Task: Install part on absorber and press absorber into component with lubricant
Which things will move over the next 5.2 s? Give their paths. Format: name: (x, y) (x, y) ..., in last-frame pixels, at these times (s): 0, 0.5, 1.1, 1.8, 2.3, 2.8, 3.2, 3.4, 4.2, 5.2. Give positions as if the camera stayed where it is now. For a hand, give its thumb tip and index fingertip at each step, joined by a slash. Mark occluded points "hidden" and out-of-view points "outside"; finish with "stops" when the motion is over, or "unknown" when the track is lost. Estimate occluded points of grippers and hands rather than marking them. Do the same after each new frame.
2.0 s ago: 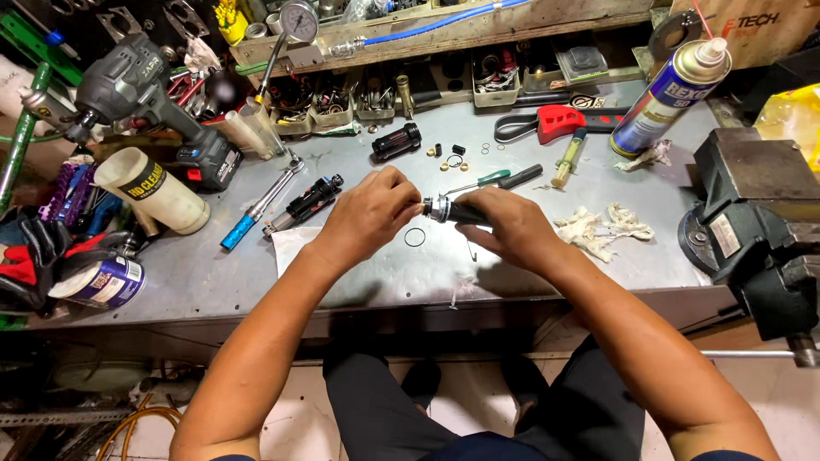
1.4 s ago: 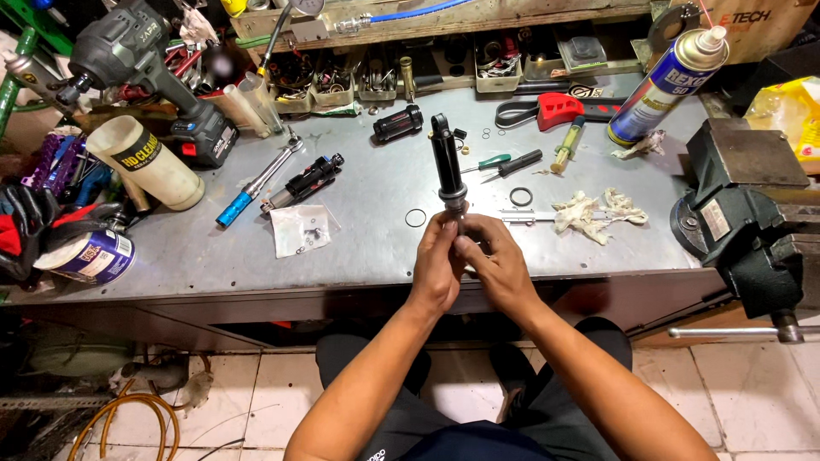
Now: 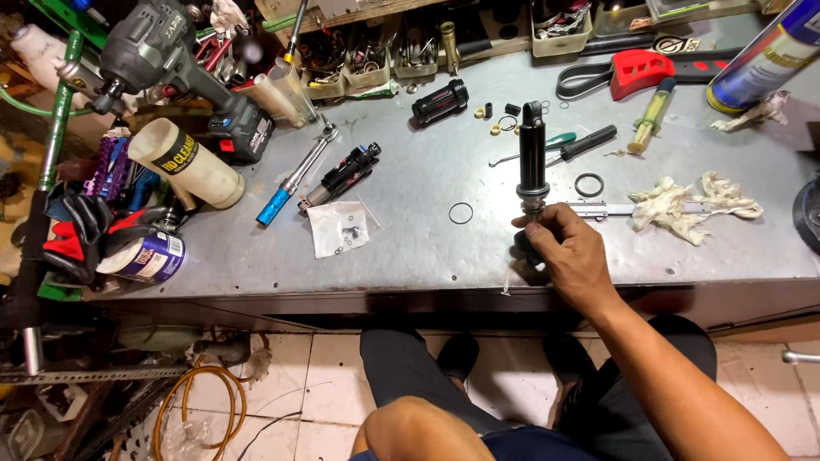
black shock absorber damper with shaft and eyelet: (533, 190) (539, 172) (554, 196) (525, 244) (495, 258) (499, 278) (507, 274) (513, 260) (551, 262) (521, 233)
black cylindrical air sleeve: (439, 102) (439, 97) (433, 168) (440, 229) (463, 253) (467, 272) (478, 271) (489, 257) (492, 262) (483, 239)
right hand: (519, 227)/(518, 231) (556, 200)/(555, 196) (568, 214)/(571, 205) (557, 253)/(556, 248) (527, 258)/(532, 265) (520, 276)/(527, 282) (523, 273)/(531, 277) (527, 257)/(532, 261) (548, 220)/(501, 234) (475, 191)/(473, 214)

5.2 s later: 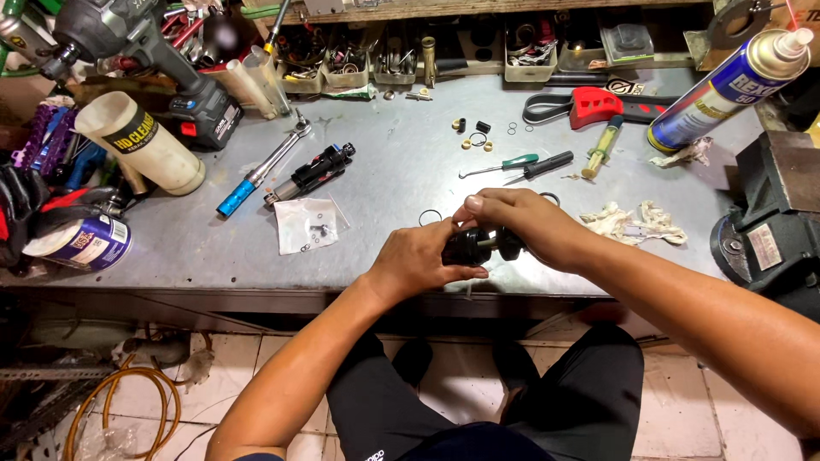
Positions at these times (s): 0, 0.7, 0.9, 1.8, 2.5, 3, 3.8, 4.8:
black shock absorber damper with shaft and eyelet: (500, 243) (425, 167) (372, 154) (327, 169) (325, 162) (394, 172) (401, 180) (408, 184)
black cylindrical air sleeve: (463, 247) (419, 204) (373, 192) (340, 202) (340, 201) (409, 207) (414, 212) (419, 217)
translucent plastic measuring cup: (265, 82) (265, 82) (265, 82) (263, 81) (381, 89) (468, 171) (449, 185) (454, 179)
left hand: (486, 276)/(457, 238) (440, 221)/(416, 207) (390, 201)/(381, 196) (343, 205)/(353, 202) (342, 201)/(356, 210) (427, 222)/(410, 201) (438, 228)/(416, 203) (438, 234)/(424, 210)
right hand: (463, 201)/(457, 222) (484, 160)/(471, 157) (442, 194)/(442, 185) (245, 88)/(266, 71) (371, 103)/(374, 69) (461, 204)/(460, 155) (443, 218)/(439, 165) (452, 205)/(436, 157)

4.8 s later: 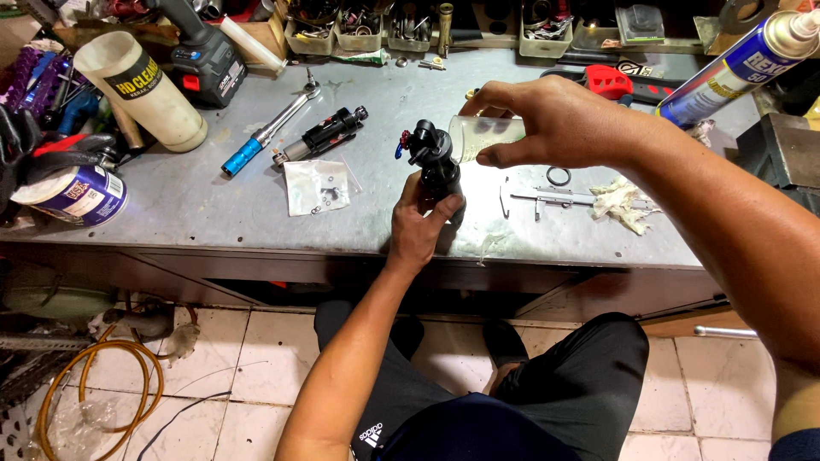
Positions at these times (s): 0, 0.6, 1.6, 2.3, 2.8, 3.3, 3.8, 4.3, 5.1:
black shock absorber damper with shaft and eyelet: (430, 146) (430, 147) (432, 157) (433, 158) (432, 157) (429, 156) (433, 163) (442, 170) (432, 135)
translucent plastic measuring cup: (484, 138) (488, 136) (476, 145) (473, 145) (473, 144) (483, 143) (440, 81) (395, 57) (392, 58)
right hand: (482, 164)/(467, 115) (483, 162)/(463, 114) (479, 170)/(450, 127) (480, 170)/(447, 127) (479, 172)/(446, 129) (487, 171)/(466, 124) (438, 91)/(452, 44) (386, 71)/(399, 28) (631, 189)/(633, 181)

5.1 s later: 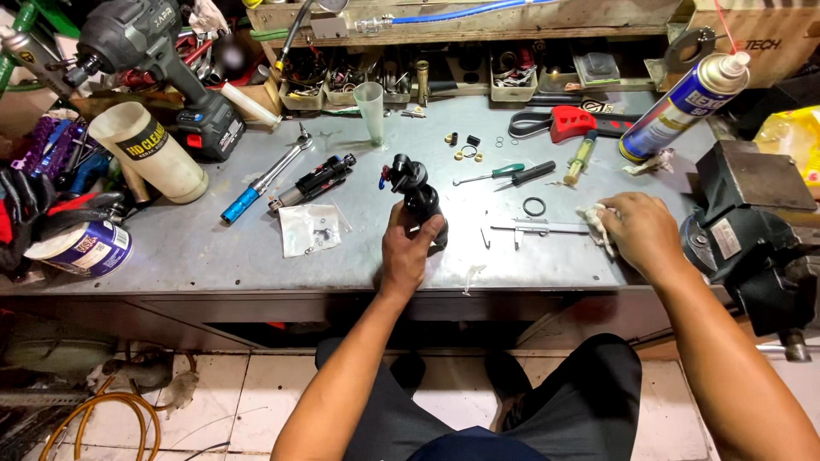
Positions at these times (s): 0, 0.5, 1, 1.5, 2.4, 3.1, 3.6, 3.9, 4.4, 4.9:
black shock absorber damper with shaft and eyelet: (407, 175) (448, 163) (541, 253) (503, 270) (457, 206) (442, 243) (410, 264) (426, 232) (438, 244) (433, 227)
black cylindrical air sleeve: (423, 205) (439, 209) (487, 263) (455, 276) (444, 241) (475, 258) (436, 268) (445, 246) (445, 259) (441, 265)
crumpled stained white rag: (600, 224) (605, 229) (635, 231) stops
left hand: (438, 219)/(426, 207) (452, 224)/(440, 208) (497, 284)/(487, 246) (479, 305)/(449, 266) (467, 266)/(445, 249) (477, 199)/(474, 220) (459, 217)/(456, 238) (480, 176)/(468, 216) (484, 204)/(469, 228) (471, 204)/(458, 226)
right hand: (599, 213)/(601, 206) (609, 211)/(622, 218) (557, 181)/(498, 208) (481, 229)/(448, 246) (495, 160)/(465, 161) (473, 283)/(481, 252) (433, 289)/(441, 260) (430, 270)/(438, 243) (424, 278)/(440, 250) (414, 270)/(440, 251)

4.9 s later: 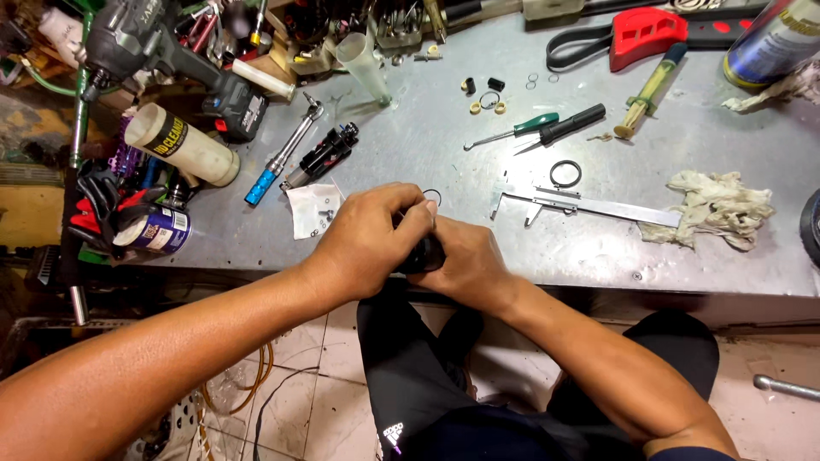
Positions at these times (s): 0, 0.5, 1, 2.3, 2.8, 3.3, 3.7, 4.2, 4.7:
black shock absorber damper with shaft and eyelet: (402, 218) (396, 221) (415, 198) (430, 175) (433, 176) (400, 190) (423, 166) (421, 168) (401, 196)
black cylindrical air sleeve: (425, 255) (423, 252) (435, 235) (456, 208) (458, 208) (437, 228) (442, 212) (426, 205) (421, 230)
left hand: (429, 197)/(423, 220) (421, 202)/(411, 230) (449, 186)/(442, 211) (390, 180)/(403, 186) (400, 186)/(404, 187) (406, 226)/(416, 164) (441, 208)/(442, 144) (458, 199)/(427, 178) (405, 212)/(420, 167)
right hand: (394, 262)/(425, 239) (393, 263)/(425, 243) (412, 252)/(439, 232) (436, 242)/(447, 210) (438, 240)/(448, 212) (431, 267)/(439, 263) (445, 235)/(440, 224) (439, 211)/(441, 176) (422, 206)/(404, 193)

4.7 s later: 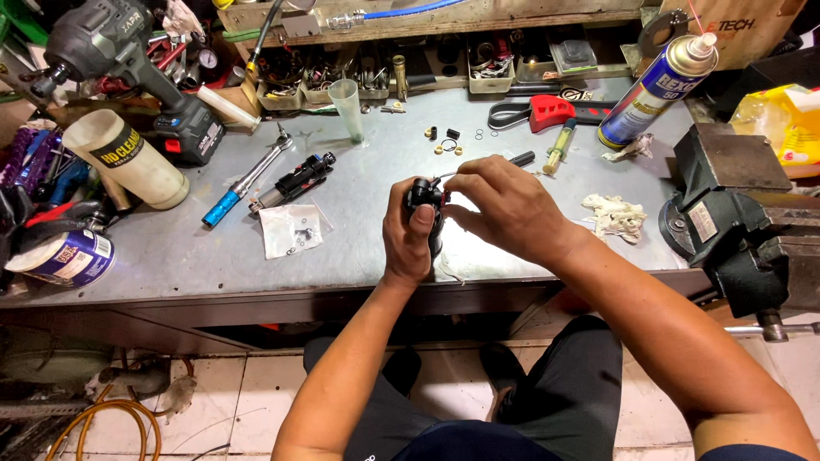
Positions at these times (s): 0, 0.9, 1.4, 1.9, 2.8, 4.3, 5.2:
black shock absorber damper with shaft and eyelet: (425, 195) (435, 198) (439, 203) (442, 206) (442, 208) (434, 223) (451, 254)
black cylindrical air sleeve: (433, 228) (425, 220) (428, 223) (430, 225) (445, 254) (428, 251) (437, 267)
left hand: (429, 207)/(427, 179) (447, 217)/(431, 186) (451, 221)/(436, 190) (455, 222)/(439, 190) (436, 217)/(451, 213) (435, 241)/(432, 218) (470, 290)/(444, 233)
right hand: (447, 200)/(444, 183) (459, 184)/(456, 220) (459, 189)/(462, 221) (461, 188)/(466, 230) (451, 227)/(459, 201) (471, 227)/(470, 206) (467, 234)/(477, 276)

